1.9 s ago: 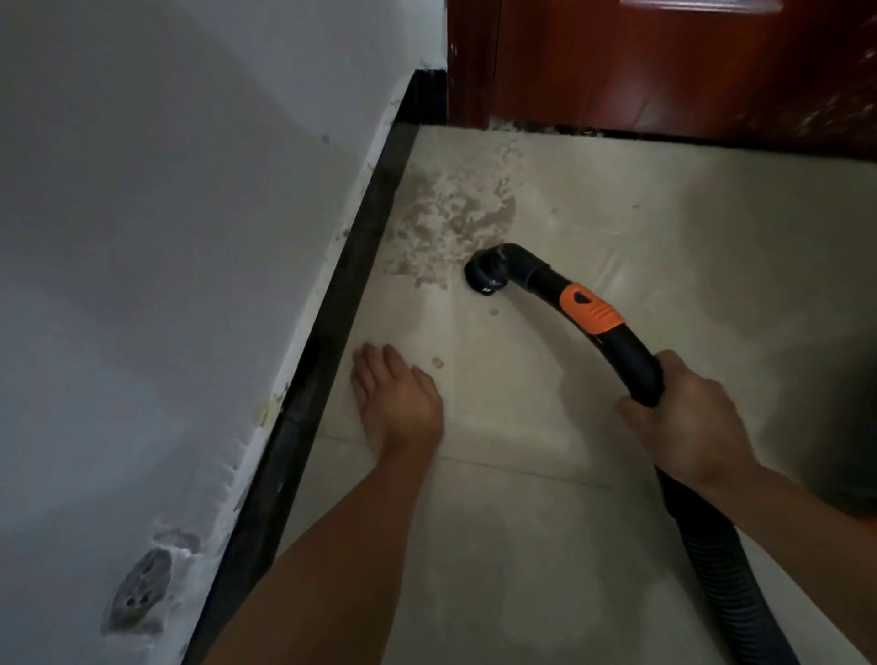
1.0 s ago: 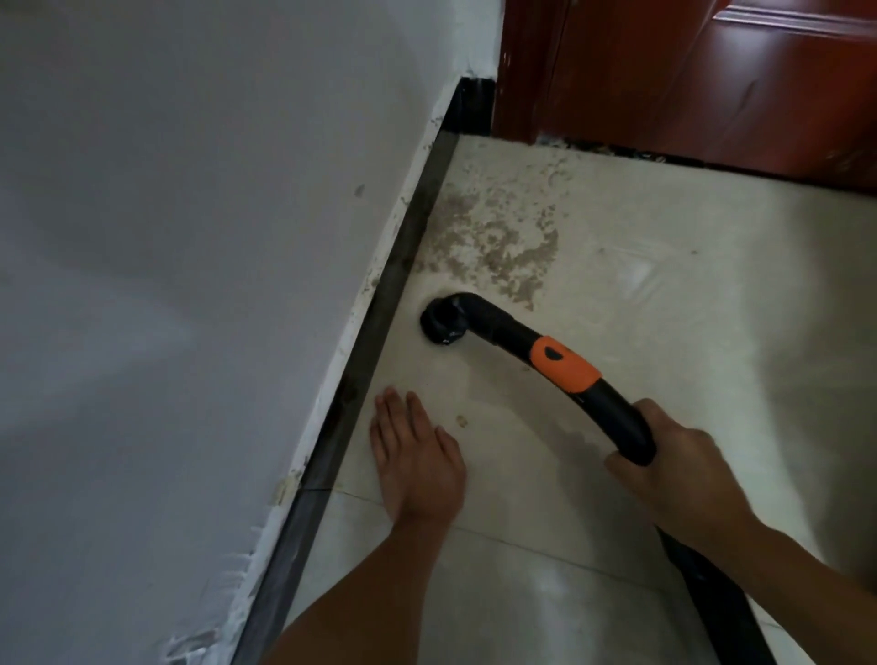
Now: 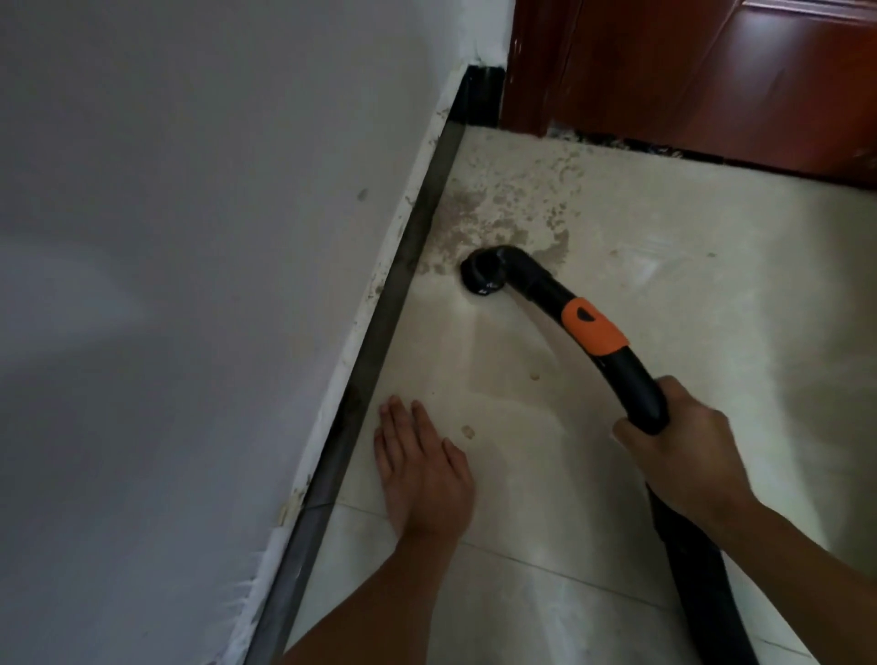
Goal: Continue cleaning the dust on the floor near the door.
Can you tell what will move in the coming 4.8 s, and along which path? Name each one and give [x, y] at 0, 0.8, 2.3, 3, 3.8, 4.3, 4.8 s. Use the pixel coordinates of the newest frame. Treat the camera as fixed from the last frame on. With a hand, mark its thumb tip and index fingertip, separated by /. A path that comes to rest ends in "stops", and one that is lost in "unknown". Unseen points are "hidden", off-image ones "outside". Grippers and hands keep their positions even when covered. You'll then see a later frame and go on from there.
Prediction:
black vacuum hose with orange-trimmed handle and brush nozzle: [593, 326] [541, 314] [673, 306] [691, 198] [669, 174] [677, 217] [648, 279]
left hand: [442, 443]/[411, 412] [442, 443]/[411, 411] [475, 359]/[437, 340] [476, 358]/[438, 341] [476, 360]/[434, 343] [481, 358]/[439, 343] [477, 353]/[435, 327]
right hand: [620, 427]/[636, 409] [577, 409]/[591, 388] [679, 408]/[697, 395] [681, 283]/[703, 278] [678, 259]/[700, 248] [698, 308]/[718, 295] [679, 369]/[693, 354]

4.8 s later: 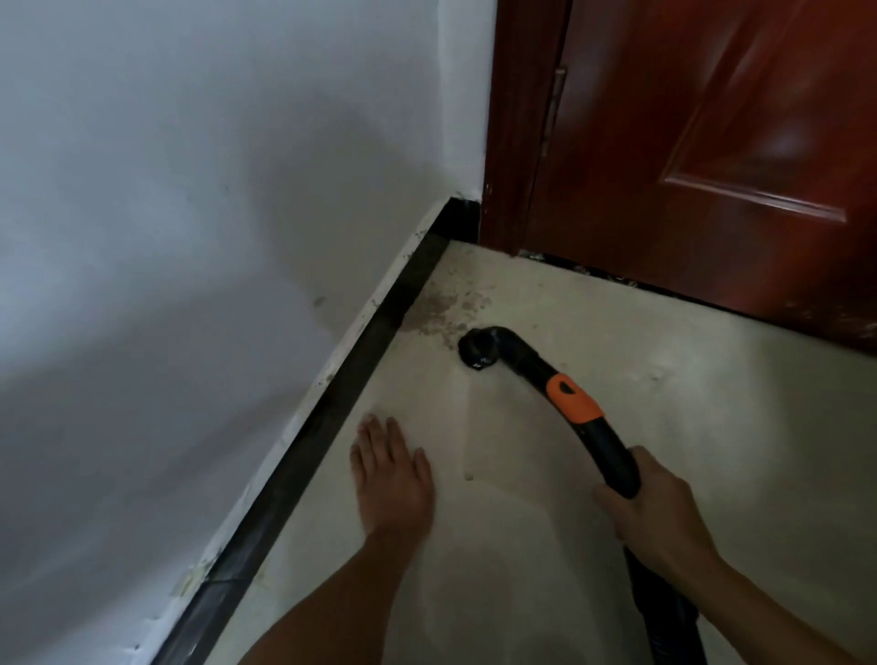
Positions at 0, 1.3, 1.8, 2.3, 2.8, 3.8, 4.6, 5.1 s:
black vacuum hose with orange-trimmed handle and brush nozzle: [573, 399] [564, 343] [545, 279] [558, 272] [522, 289] [523, 312] [512, 315] [512, 323]
right hand: [595, 491]/[609, 477] [583, 426]/[595, 414] [556, 349]/[576, 340] [571, 339]/[584, 333] [539, 360]/[554, 350] [546, 388]/[558, 377] [536, 390]/[547, 377] [535, 400]/[544, 386]

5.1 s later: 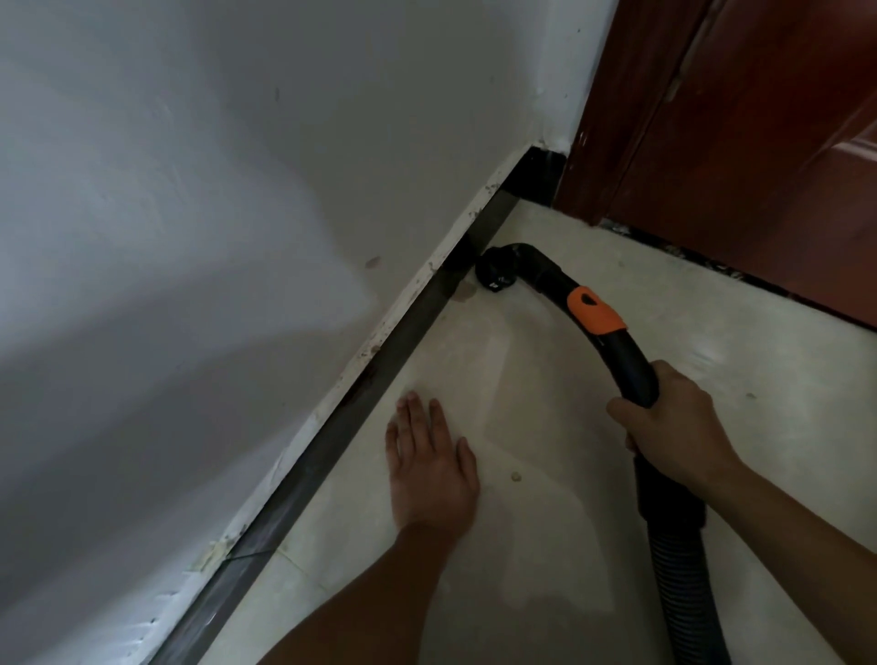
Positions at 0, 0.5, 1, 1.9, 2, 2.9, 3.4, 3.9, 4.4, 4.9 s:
black vacuum hose with orange-trimmed handle and brush nozzle: [595, 311] [592, 314] [591, 316] [621, 237] [613, 230] [577, 380] [614, 261] [549, 373] [662, 270] [855, 436]
left hand: [461, 436]/[429, 397] [461, 437]/[428, 396] [461, 437]/[429, 397] [461, 438]/[429, 398] [462, 438]/[429, 399] [385, 513]/[368, 481] [383, 515]/[364, 481] [381, 521]/[360, 487] [468, 468]/[457, 431] [479, 465]/[459, 432]
right hand: [611, 406]/[625, 392] [613, 409]/[627, 400] [614, 407]/[626, 398] [630, 315]/[650, 307] [618, 307]/[636, 298] [634, 510]/[647, 492] [621, 343]/[644, 333] [590, 479]/[612, 458] [679, 355]/[713, 337] [858, 566]/outside

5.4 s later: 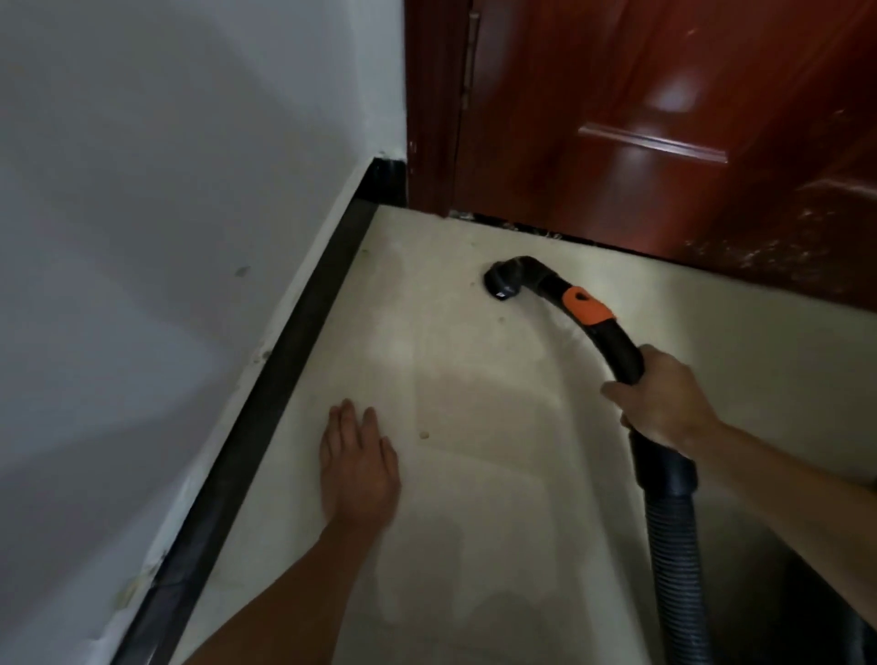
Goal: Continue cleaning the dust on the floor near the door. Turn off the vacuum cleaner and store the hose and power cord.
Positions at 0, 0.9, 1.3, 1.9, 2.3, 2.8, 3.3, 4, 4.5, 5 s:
black vacuum hose with orange-trimmed handle and brush nozzle: [586, 306] outside hidden hidden hidden hidden hidden hidden hidden hidden
left hand: [380, 441]/[366, 420] [763, 398]/[741, 517] unknown

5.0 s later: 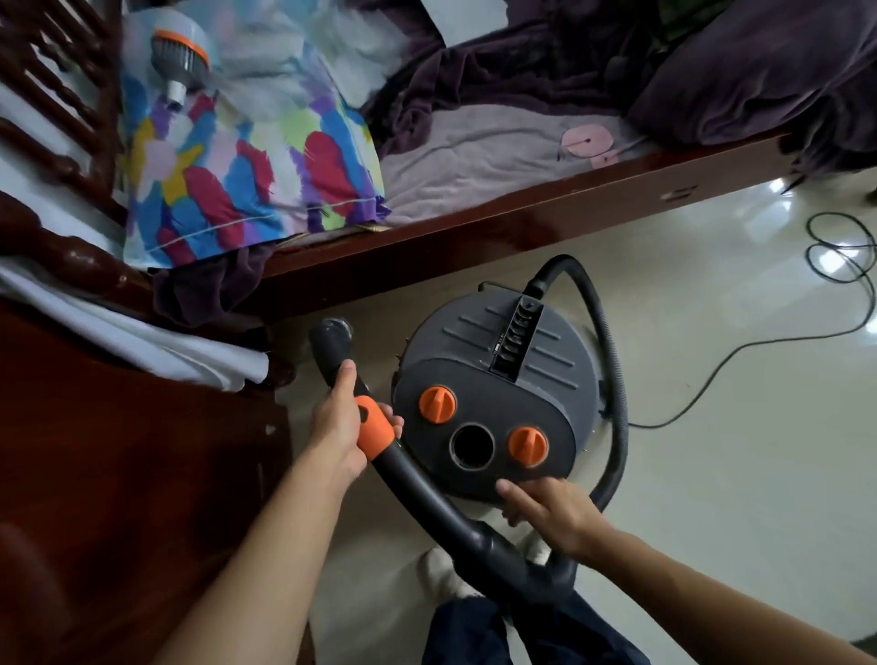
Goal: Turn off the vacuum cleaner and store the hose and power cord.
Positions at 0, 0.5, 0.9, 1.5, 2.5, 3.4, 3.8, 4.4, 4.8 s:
black vacuum hose with orange-trimmed handle and brush nozzle: [373, 428] [437, 357] [468, 322] [452, 275] [634, 317] [596, 377] [616, 384] [592, 370] [592, 370]
left hand: [352, 361]/[368, 391] [462, 275]/[463, 301] [542, 351]/[513, 340] [467, 330]/[484, 291] [461, 242]/[446, 247] [530, 293]/[517, 294] [529, 295]/[522, 287] [627, 376]/[611, 372] outside
right hand: [499, 481]/[514, 525] [598, 482]/[608, 547] [582, 445]/[576, 500] [512, 286]/[497, 197] [623, 343]/[643, 346] [601, 393]/[609, 388] [616, 431]/[626, 427] [729, 541]/[731, 535] outside

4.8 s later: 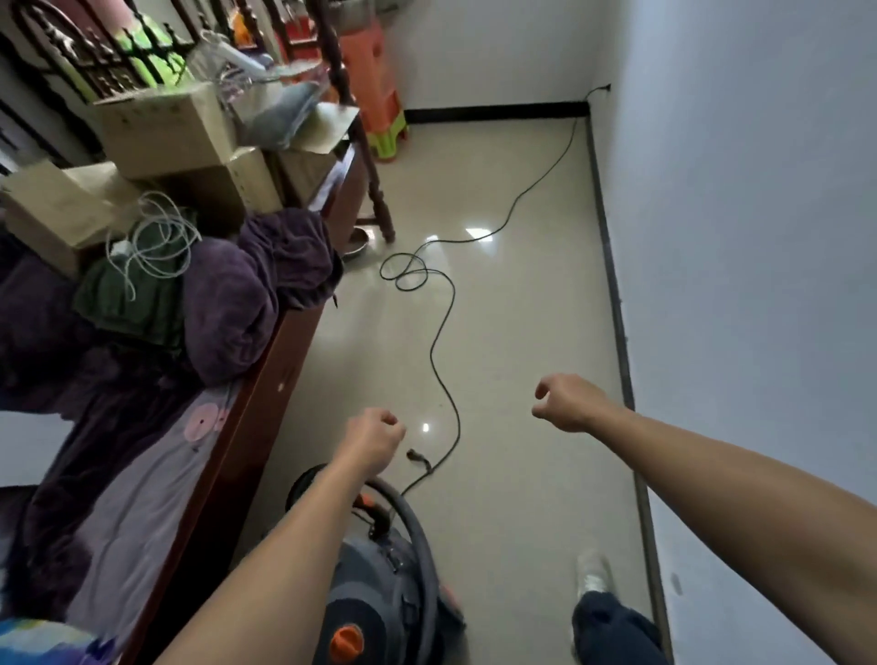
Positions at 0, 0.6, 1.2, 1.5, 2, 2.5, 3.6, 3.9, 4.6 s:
black power cord with plug: [438, 271] [438, 271] [438, 271] [438, 271] [438, 271] [438, 271] [577, 95] [577, 103] [572, 72]
left hand: [402, 424]/[401, 430] [506, 205]/[494, 209] [505, 61]/[499, 67] [514, 26]/[510, 32] outside outside [562, 56]/[562, 61] [561, 69]/[559, 73] [578, 46]/[578, 51]
right hand: [536, 408]/[539, 395] [600, 192]/[599, 187] [588, 60]/[593, 61] [588, 35]/[593, 36] outside outside [598, 87]/[593, 94] [597, 99]/[594, 99] [582, 72]/[578, 72]

